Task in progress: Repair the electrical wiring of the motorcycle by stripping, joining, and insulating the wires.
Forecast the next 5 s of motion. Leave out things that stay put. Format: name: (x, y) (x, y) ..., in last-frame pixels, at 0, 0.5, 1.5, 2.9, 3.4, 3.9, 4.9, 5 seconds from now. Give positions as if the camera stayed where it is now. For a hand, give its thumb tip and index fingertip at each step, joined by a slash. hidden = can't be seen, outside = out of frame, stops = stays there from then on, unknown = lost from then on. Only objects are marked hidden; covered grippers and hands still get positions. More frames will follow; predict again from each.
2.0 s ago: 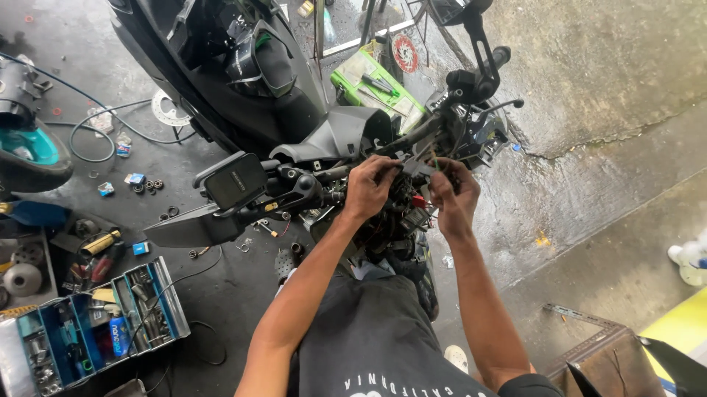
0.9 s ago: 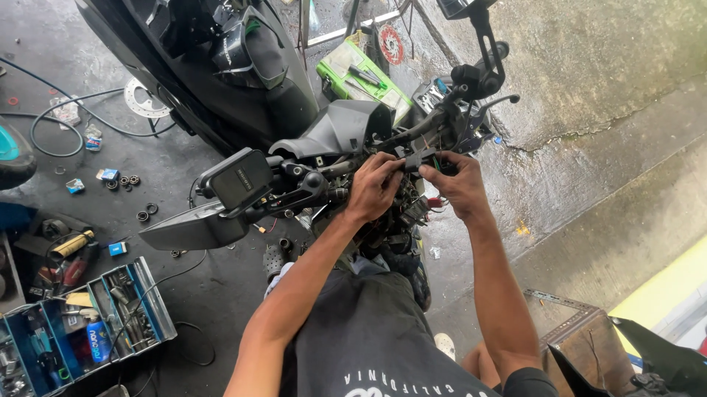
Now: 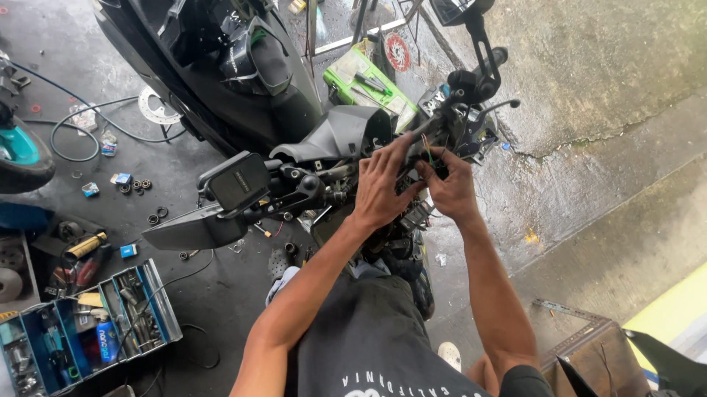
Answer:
small black switch with colored wires: (439, 169) (437, 170) (436, 183) (436, 190) (442, 198) (449, 197) (471, 185) (472, 181)
left hand: (422, 179)/(408, 134) (407, 163)/(410, 146) (409, 175)/(408, 169) (415, 186)/(414, 168) (414, 184)/(415, 174) (414, 180)/(412, 169) stops
right hand: (419, 159)/(418, 154) (415, 158)/(415, 153) (413, 175)/(414, 163) (426, 187)/(426, 177) (441, 186)/(440, 178) (468, 202)/(444, 175) (487, 179)/(489, 165) (492, 174)/(486, 167)

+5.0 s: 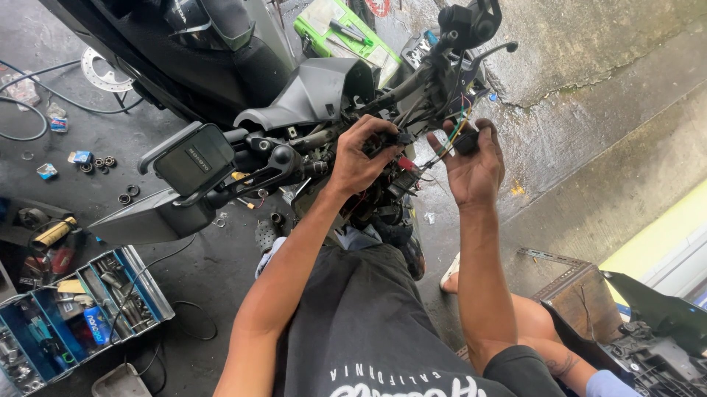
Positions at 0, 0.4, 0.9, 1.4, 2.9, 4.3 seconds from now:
small black switch with colored wires: (465, 140) (476, 136) (486, 138) (446, 166) (444, 158) (438, 152)
right hand: (486, 131)/(480, 124) (501, 122)/(493, 112) (512, 122)/(505, 106) (424, 148)/(417, 139) (418, 144)/(418, 142) (410, 139)/(415, 135)

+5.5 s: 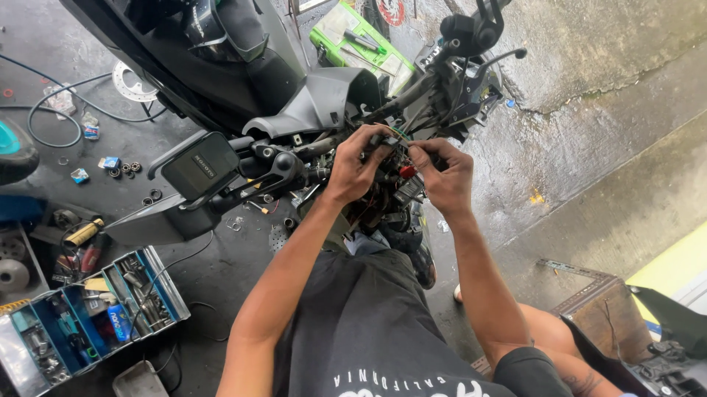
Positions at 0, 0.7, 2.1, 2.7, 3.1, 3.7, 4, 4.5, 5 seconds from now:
small black switch with colored wires: (437, 161) (426, 163) hidden hidden (433, 154) (422, 143) (425, 143) (418, 147) (455, 148)
left hand: (387, 143)/(393, 132) (387, 143)/(392, 135) (394, 147)/(396, 137) (393, 146)/(395, 138) (388, 142)/(393, 133) (393, 145)/(402, 129) (397, 155)/(405, 136) (385, 147)/(394, 136) (383, 146)/(393, 135)
right hand: (410, 144)/(410, 142) (404, 148)/(403, 147) (410, 154)/(410, 158) (405, 149)/(406, 153) (406, 147)/(406, 140) (396, 140)/(404, 133) (397, 141)/(406, 133) (388, 144)/(395, 138) (431, 135)/(431, 126)

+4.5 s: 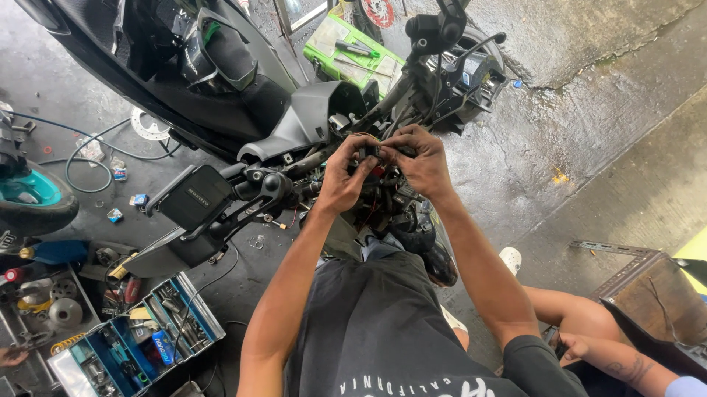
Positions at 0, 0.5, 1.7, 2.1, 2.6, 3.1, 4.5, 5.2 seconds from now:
small black switch with colored wires: (407, 149) (442, 144) (424, 163) (436, 161) (456, 162) (469, 162) (448, 164) (417, 153)
right hand: (376, 149)/(383, 143) (416, 135)/(415, 127) (412, 147)/(413, 143) (439, 140)/(436, 136) (466, 141)/(465, 138) (483, 132)/(485, 132) (426, 150)/(425, 141) (393, 144)/(392, 142)

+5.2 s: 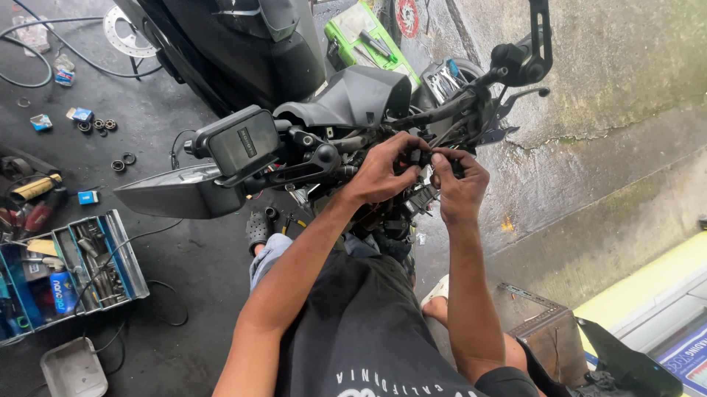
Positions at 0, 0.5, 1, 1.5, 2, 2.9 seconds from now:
small black switch with colored wires: (456, 169) (444, 170) (441, 175) (463, 182) (458, 188) (463, 192)
left hand: (418, 166)/(427, 144) (418, 169)/(426, 145) (416, 160)/(428, 148) (423, 153)/(428, 144) stops
right hand: (436, 153)/(435, 150) (429, 154)/(427, 152) (431, 153)/(429, 149) (470, 158)/(465, 154) (462, 159)/(460, 157) (475, 164)/(473, 168)

